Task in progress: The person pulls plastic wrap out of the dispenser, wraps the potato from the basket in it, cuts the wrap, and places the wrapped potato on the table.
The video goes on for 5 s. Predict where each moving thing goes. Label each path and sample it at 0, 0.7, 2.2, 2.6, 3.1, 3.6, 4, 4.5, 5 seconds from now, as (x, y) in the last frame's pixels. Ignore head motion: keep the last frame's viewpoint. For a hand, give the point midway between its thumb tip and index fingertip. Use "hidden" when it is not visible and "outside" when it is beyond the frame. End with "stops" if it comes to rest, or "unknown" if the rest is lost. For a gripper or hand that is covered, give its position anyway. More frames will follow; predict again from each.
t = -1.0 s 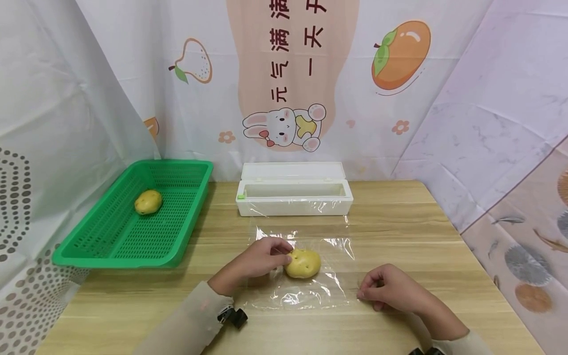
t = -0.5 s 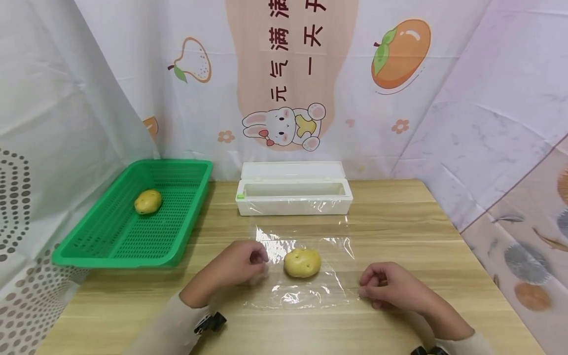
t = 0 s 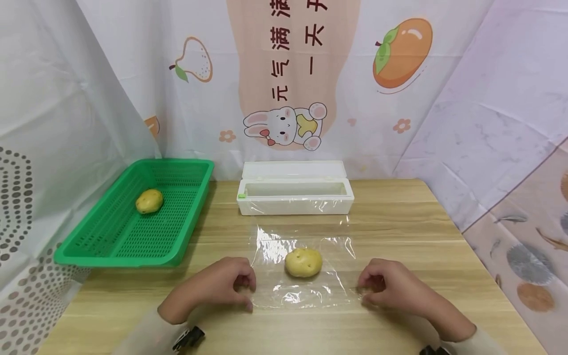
clear plastic wrap sheet: (304, 260) (303, 260) (302, 249) (303, 246) stops
left hand: (249, 302) (245, 306) (243, 272) (246, 261) (248, 256) (252, 260) (252, 261) (253, 261) (253, 268)
right hand: (363, 299) (362, 300) (362, 271) (358, 262) (354, 260) (350, 261) (350, 262) (354, 261) (348, 266)

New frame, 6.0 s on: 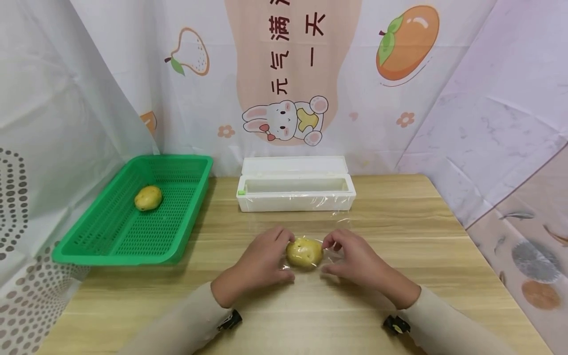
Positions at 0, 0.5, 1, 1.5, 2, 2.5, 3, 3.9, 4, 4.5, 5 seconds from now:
yellow potato: (304, 252) (304, 252) (303, 255) (303, 255) (302, 252) (303, 249) (301, 247) (303, 242) (302, 241) (302, 238) (301, 233)
clear plastic wrap sheet: (304, 238) (303, 236) (302, 237) (302, 237) (301, 235) (301, 234) (301, 232) (302, 229) stops
left hand: (291, 263) (294, 257) (291, 261) (292, 261) (292, 255) (291, 250) (290, 246) (291, 238) (291, 237) (288, 232) (288, 238)
right hand: (322, 262) (317, 263) (318, 262) (316, 261) (317, 258) (315, 254) (313, 250) (312, 244) (312, 242) (313, 235) (311, 230)

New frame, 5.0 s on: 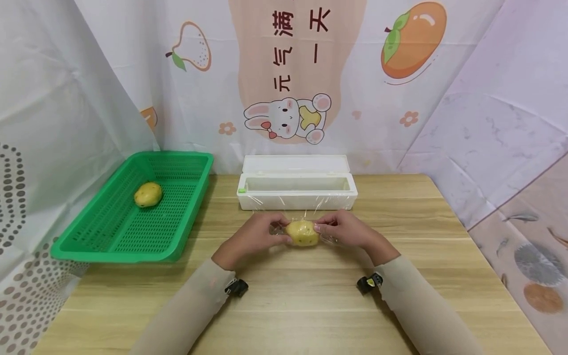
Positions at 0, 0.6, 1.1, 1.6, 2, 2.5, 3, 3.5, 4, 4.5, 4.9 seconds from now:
yellow potato: (302, 233) (301, 227) (302, 226) (301, 222) (302, 222) (302, 223) (292, 225) stops
clear plastic wrap sheet: (302, 224) (301, 221) (300, 220) (300, 219) (301, 218) (301, 219) (301, 220) (274, 224) stops
left hand: (289, 237) (287, 228) (283, 227) (284, 231) (274, 228) (269, 227) (264, 228) (255, 205) (243, 190) stops
right hand: (312, 230) (314, 230) (314, 228) (315, 223) (325, 224) (332, 226) (337, 223) (343, 213) (313, 198) (266, 188) (248, 190)

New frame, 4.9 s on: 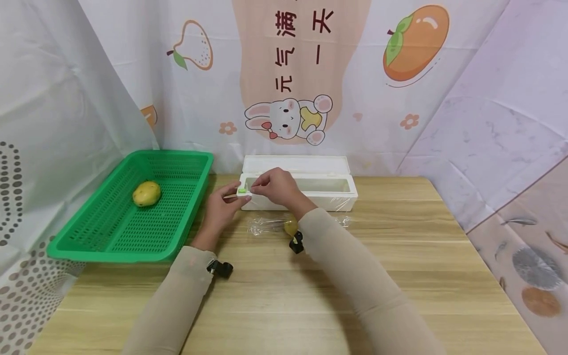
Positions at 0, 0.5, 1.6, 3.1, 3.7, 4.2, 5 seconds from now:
small green slide cutter: (242, 190) (242, 191) (244, 191) (252, 190) stops

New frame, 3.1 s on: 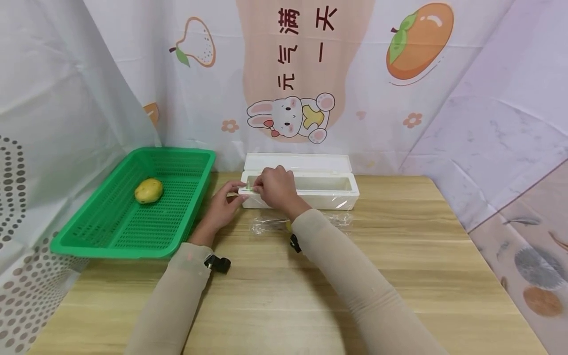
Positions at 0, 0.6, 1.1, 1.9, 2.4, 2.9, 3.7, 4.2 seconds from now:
right hand: (250, 189) (253, 190) (253, 190) (256, 191) (246, 190) (259, 189) (303, 188) (314, 188)

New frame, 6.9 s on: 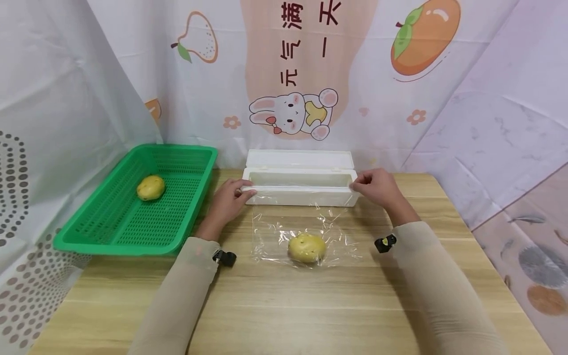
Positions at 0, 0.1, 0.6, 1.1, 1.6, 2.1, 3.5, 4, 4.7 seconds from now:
left hand: (251, 188) (250, 187) (247, 183) (247, 186) (244, 182) (281, 261) (253, 204) (253, 203) (249, 226)
right hand: (354, 187) (354, 187) (359, 188) (348, 219) (343, 243) (341, 251) (348, 207) (357, 211) (370, 232)

